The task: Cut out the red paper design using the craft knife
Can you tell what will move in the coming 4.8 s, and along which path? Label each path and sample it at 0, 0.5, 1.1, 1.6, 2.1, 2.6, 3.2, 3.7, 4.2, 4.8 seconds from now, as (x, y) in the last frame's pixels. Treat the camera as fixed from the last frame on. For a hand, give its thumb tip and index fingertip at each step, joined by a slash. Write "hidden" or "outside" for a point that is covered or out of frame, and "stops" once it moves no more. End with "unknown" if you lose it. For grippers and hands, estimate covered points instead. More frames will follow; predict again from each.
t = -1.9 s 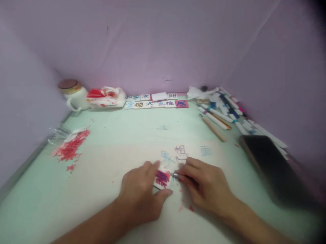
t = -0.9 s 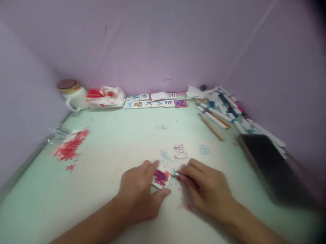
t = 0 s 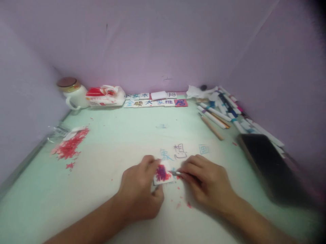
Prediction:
silver craft knife: (179, 174) (180, 175) (185, 171) (187, 165) (188, 164) (189, 164) (189, 163) (190, 157) (188, 149) (208, 171)
left hand: (155, 184)/(161, 161) (154, 185)/(161, 162) (151, 181)/(160, 157) (151, 185)/(165, 160) (149, 186)/(162, 160) (168, 190)/(165, 159) (152, 194)/(168, 166) (159, 189)/(163, 164) (155, 186)/(161, 165) (162, 193)/(166, 170)
right hand: (185, 173)/(179, 175) (185, 173)/(180, 176) (188, 170)/(183, 172) (189, 166)/(185, 165) (190, 164)/(185, 163) (190, 164)/(184, 162) (190, 164)/(186, 164) (197, 165)/(191, 167) (199, 164)/(183, 155) (202, 164)/(200, 148)

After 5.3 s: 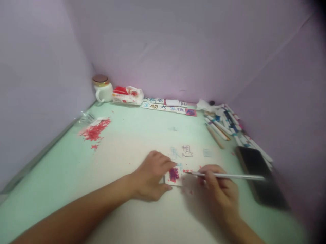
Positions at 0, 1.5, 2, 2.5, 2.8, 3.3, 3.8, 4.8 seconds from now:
silver craft knife: (225, 176) (212, 173) (214, 174) (213, 172) (214, 170) (212, 168) (214, 168) (213, 174)
right hand: (206, 170)/(199, 175) (194, 170)/(185, 171) (194, 171)/(186, 173) (193, 170)/(185, 173) (194, 168)/(187, 171) (196, 166)/(189, 172) (195, 167)/(190, 172) (190, 173)/(184, 173)

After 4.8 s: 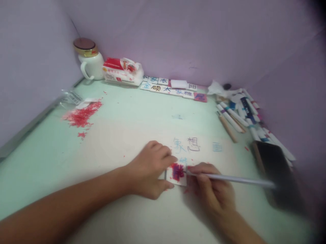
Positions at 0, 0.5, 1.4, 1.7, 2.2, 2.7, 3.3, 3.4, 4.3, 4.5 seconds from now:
silver craft knife: (231, 179) (229, 180) (226, 179) (225, 179) (224, 177) (221, 172) (220, 170) (219, 170) (213, 167) (210, 167)
right hand: (198, 173)/(190, 173) (198, 173)/(189, 173) (195, 173)/(187, 173) (194, 174)/(186, 173) (193, 173)/(185, 173) (195, 168)/(186, 172) (196, 167)/(186, 170) (196, 167)/(187, 170) (194, 166)/(185, 174) (193, 164)/(184, 172)

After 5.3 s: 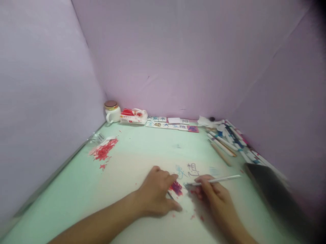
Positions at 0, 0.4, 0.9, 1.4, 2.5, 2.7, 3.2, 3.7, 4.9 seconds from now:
small white tile with red and purple design: (176, 190) (176, 189) (178, 191) (179, 194) (179, 194) (179, 195) stops
silver craft knife: (214, 180) (216, 183) (217, 186) (218, 192) (212, 184) (212, 190) (210, 190) (204, 188) (210, 212)
left hand: (182, 214)/(177, 178) (180, 209)/(178, 180) (181, 205)/(179, 181) (183, 205)/(178, 186) (182, 208)/(177, 190) (182, 206)/(177, 191) (182, 206)/(177, 191) (178, 203)/(176, 191) (174, 204)/(175, 195)
right hand: (201, 177)/(196, 183) (201, 177)/(198, 185) (198, 181)/(195, 188) (195, 187)/(190, 191) (194, 185)/(190, 191) (191, 188)/(187, 193) (189, 188)/(185, 193) (183, 187)/(182, 194) (186, 196)/(185, 204)

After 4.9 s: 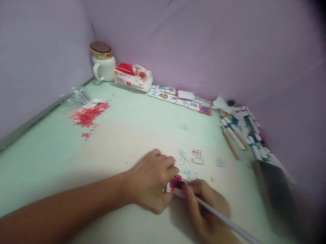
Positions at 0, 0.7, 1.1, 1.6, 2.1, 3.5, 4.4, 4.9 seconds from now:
silver craft knife: (219, 216) (209, 218) (206, 220) (215, 220) (231, 221) (230, 226) (226, 202) (226, 206)
left hand: (169, 191)/(172, 182) (170, 190)/(168, 185) (170, 190)/(171, 183) (173, 191)/(174, 182) (174, 191)/(179, 178) (174, 190)/(178, 179) (173, 196)/(174, 176) (173, 194)/(171, 176)
right hand: (188, 189)/(185, 197) (188, 192)/(185, 203) (188, 190)/(185, 205) (189, 189)/(191, 207) (190, 186)/(194, 205) (188, 185)/(196, 206) (189, 181)/(197, 201) (189, 182)/(197, 203)

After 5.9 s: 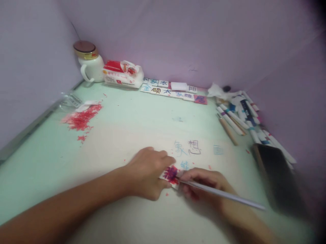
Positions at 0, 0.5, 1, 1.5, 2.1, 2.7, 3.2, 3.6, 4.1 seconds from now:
silver craft knife: (221, 193) (218, 207) (261, 205) (258, 203) (253, 202) (253, 198) (186, 177) (183, 177) (197, 181)
left hand: (168, 183)/(171, 170) (168, 184)/(170, 169) (171, 185)/(171, 166) (172, 184)/(170, 169) (172, 184)/(170, 169) (170, 183)/(170, 169) (171, 182)/(173, 166) (174, 182)/(173, 165) (176, 184)/(174, 166)
right hand: (189, 184)/(182, 185) (189, 189)/(181, 183) (203, 186)/(187, 179) (201, 184)/(187, 180) (199, 183)/(185, 179) (198, 181)/(188, 185) (194, 173)/(195, 183) (188, 175)/(190, 179) (186, 183)/(193, 187)

